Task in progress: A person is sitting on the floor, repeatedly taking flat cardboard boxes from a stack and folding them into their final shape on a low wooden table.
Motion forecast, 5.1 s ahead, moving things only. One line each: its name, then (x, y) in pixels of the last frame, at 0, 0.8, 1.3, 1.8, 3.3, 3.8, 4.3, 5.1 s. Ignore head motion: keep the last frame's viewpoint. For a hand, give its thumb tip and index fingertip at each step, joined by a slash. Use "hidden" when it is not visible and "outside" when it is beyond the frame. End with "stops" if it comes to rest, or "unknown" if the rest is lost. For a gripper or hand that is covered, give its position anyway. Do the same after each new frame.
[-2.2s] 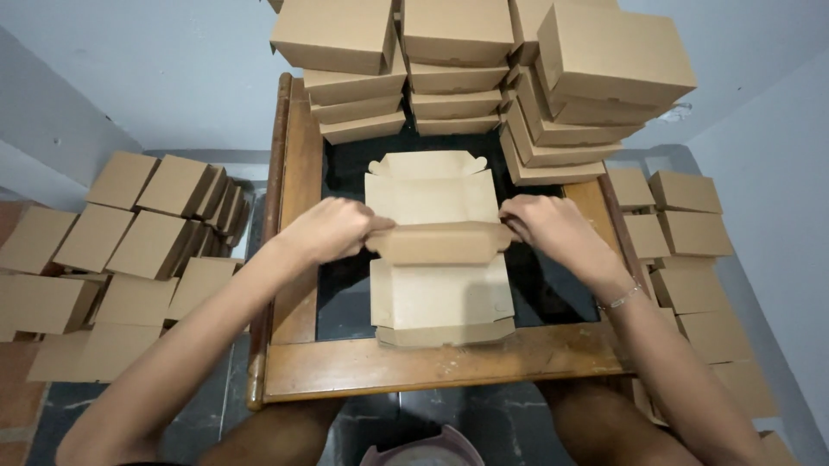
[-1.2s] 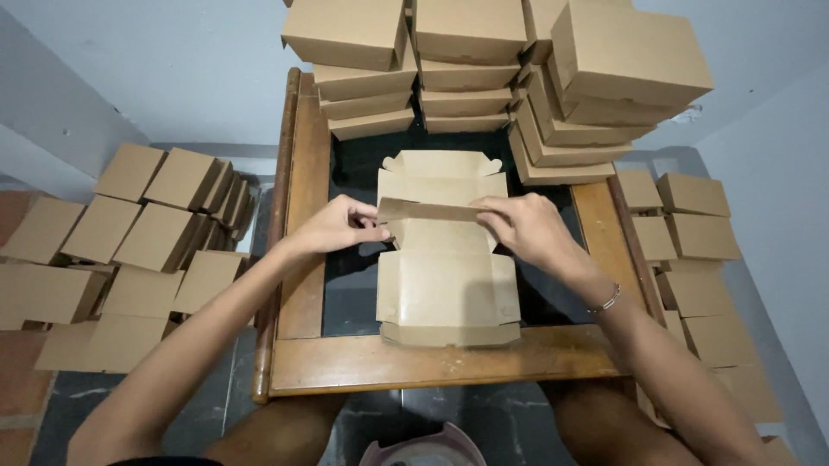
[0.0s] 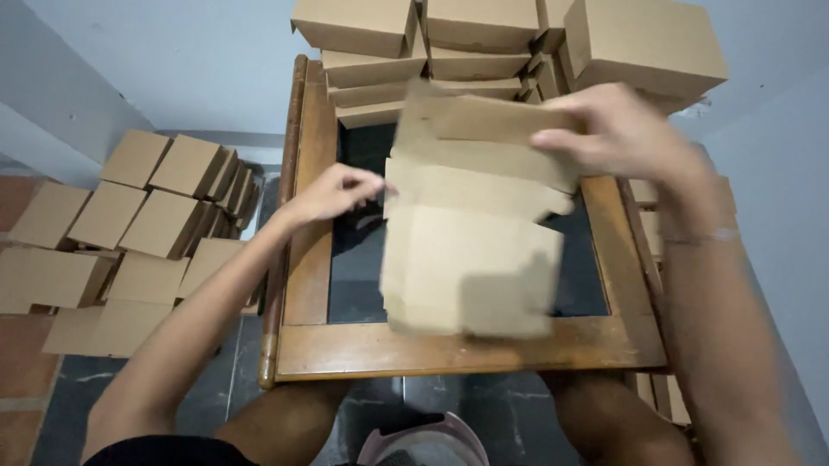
flat brown cardboard box blank: (477, 217) (452, 228) (456, 227) (450, 222) (451, 223) (451, 218) (452, 223) (449, 238)
left hand: (383, 183)/(397, 193) (448, 232)/(455, 188) (443, 237)/(443, 182) (489, 223)/(475, 166) (448, 178)/(453, 174) (460, 164)/(452, 172) (453, 206)/(458, 212) (440, 251)/(448, 213)
right hand: (531, 139)/(577, 149) (468, 233)/(467, 203) (477, 227)/(476, 193) (466, 231)/(460, 194) (459, 243)/(458, 227) (444, 257)/(442, 214) (446, 266)/(445, 241) (456, 239)/(451, 204)

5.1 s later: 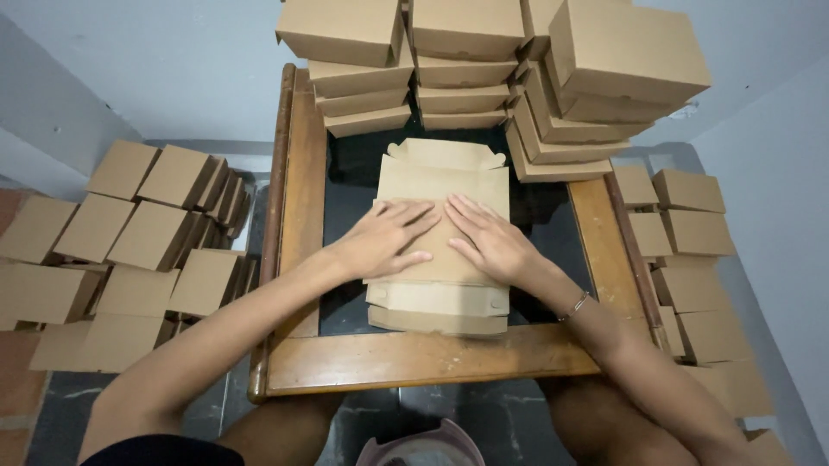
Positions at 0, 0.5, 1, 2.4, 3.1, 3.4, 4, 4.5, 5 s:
left hand: (431, 256)/(439, 217) (445, 293)/(468, 254) (449, 291)/(465, 256) (440, 266)/(418, 195) (428, 244)/(418, 189) (489, 251)/(482, 192) (424, 242)/(430, 197) (419, 251)/(416, 202) (450, 229)/(453, 220)
right hand: (448, 243)/(442, 208) (469, 221)/(431, 209) (452, 220)/(409, 209) (483, 227)/(473, 203) (492, 223)/(476, 199) (491, 223)/(476, 198) (484, 226)/(476, 204) (478, 232)/(470, 209) (497, 226)/(494, 203)

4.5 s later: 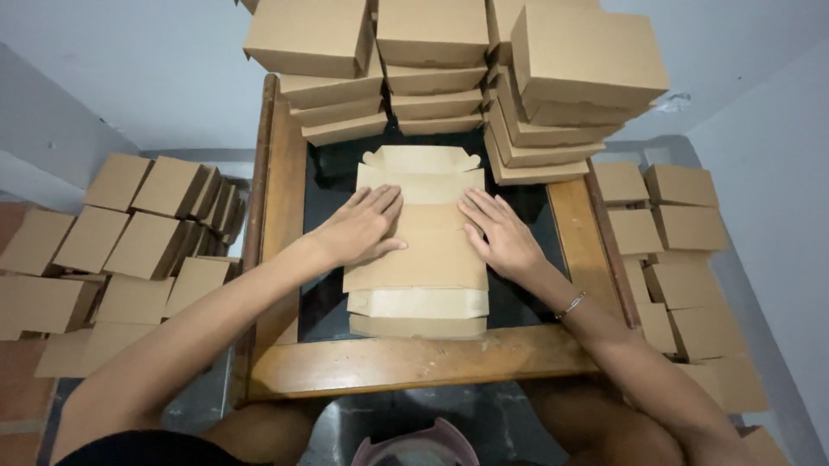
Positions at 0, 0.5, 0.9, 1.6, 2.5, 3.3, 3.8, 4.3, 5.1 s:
flat brown cardboard box blank: (417, 246) (430, 247) (458, 197) (493, 192) (447, 230) (442, 235) (440, 232) (436, 240) (439, 240)
left hand: (405, 248)/(402, 199) (435, 226)/(439, 217) (425, 162)/(440, 158) (438, 158)/(452, 157) (376, 119)/(429, 145) (400, 166)/(405, 169) (401, 177)/(403, 174) (429, 230)/(432, 199) (430, 224)/(419, 174)
right hand: (465, 228)/(457, 204) (482, 221)/(479, 198) (517, 227)/(509, 225) (544, 222)/(514, 247) (485, 169)/(488, 152) (467, 163)/(451, 158) (474, 184)/(449, 168) (435, 194)/(416, 178) (473, 201)/(451, 176)

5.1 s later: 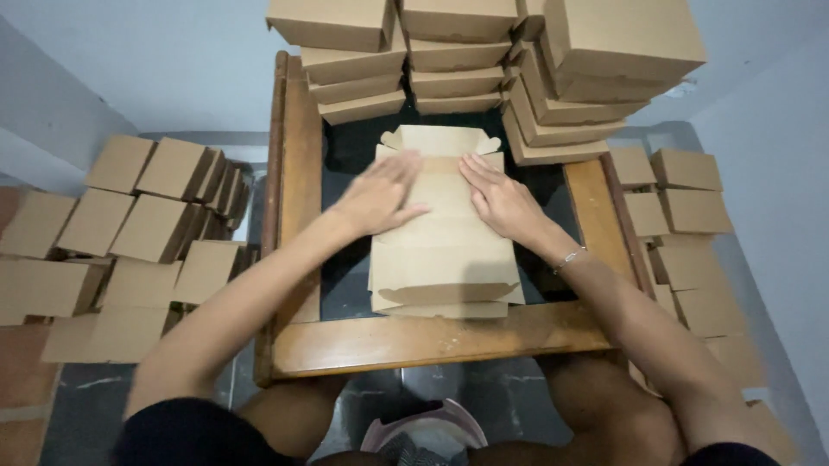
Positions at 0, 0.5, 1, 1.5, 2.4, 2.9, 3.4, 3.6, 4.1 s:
flat brown cardboard box blank: (443, 228) (443, 228) (437, 232) (431, 232) (490, 237) (493, 244) stops
left hand: (434, 211)/(422, 160) (465, 224)/(453, 162) (404, 193)/(388, 166) (375, 165)/(380, 165) (386, 277)/(373, 266) (404, 279)/(399, 271) (413, 270)/(403, 257) (415, 269)/(399, 252) (413, 260)/(400, 244)
right hand: (478, 188)/(455, 163) (478, 188)/(462, 167) (463, 193)/(459, 171) (490, 207)/(503, 177) (506, 196)/(499, 171) (436, 282)/(431, 277) (428, 291)/(415, 285) (412, 288)/(400, 278) (430, 282)/(417, 284)

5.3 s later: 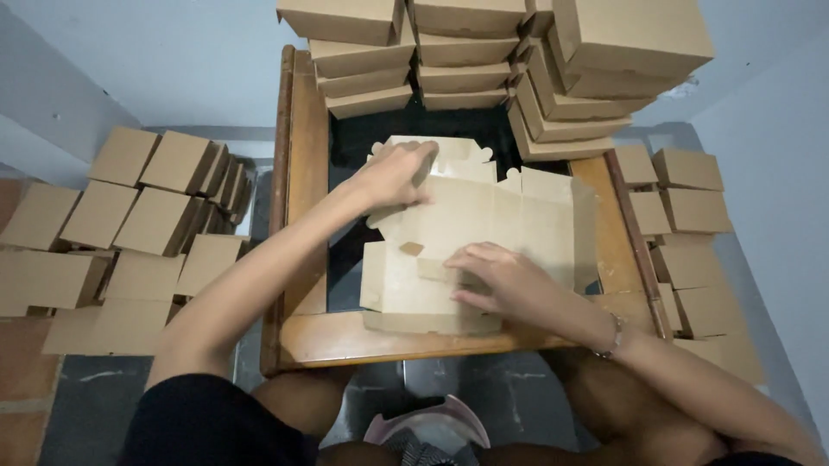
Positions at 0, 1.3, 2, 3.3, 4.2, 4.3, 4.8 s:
flat brown cardboard box blank: (497, 230) (461, 212) (458, 214) stops
left hand: (426, 203)/(435, 149) (412, 256)/(398, 241) (394, 240)/(382, 229) (435, 255)/(416, 232) (401, 263)/(389, 216) (413, 264)/(403, 219) (438, 261)/(434, 251)
right hand: (458, 295)/(451, 271) (445, 255)/(451, 252) (457, 257)/(437, 258) (475, 256)/(446, 262) (464, 270)/(448, 260) (460, 276)/(447, 261) (455, 280)/(448, 260)

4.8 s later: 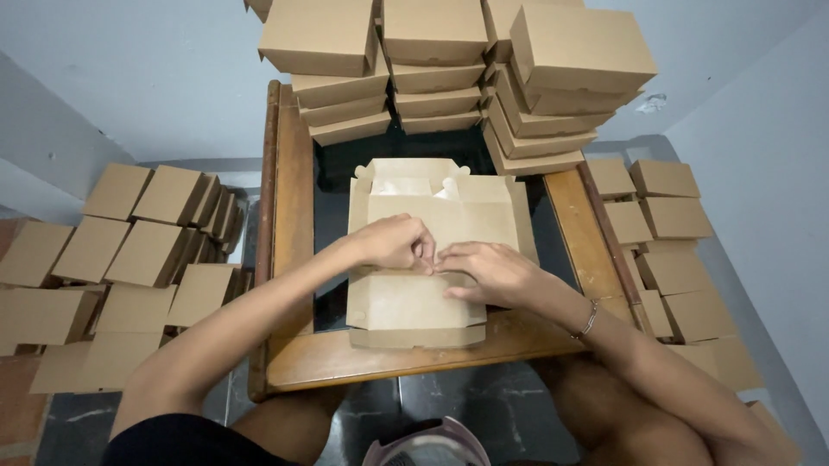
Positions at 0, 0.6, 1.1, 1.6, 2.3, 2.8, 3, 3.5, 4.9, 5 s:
flat brown cardboard box blank: (440, 228) (410, 227) (412, 235) (411, 235) (413, 233) (390, 226) stops
left hand: (429, 277)/(424, 267) (423, 267)/(409, 268) (417, 265)/(406, 261) (414, 276)/(404, 262) (436, 277)/(417, 255) (403, 274)/(398, 263) (419, 280)/(410, 268) (429, 266)/(423, 270) (436, 266)/(426, 234) (451, 272)/(438, 234)
right hand: (446, 294)/(439, 274) (430, 267)/(440, 267) (425, 281)/(441, 269) (434, 277)/(448, 265) (451, 280)/(447, 266) (447, 305)/(441, 267) (449, 304)/(440, 269) (457, 263)/(454, 269) (457, 278)/(468, 242) (457, 279)/(466, 242)

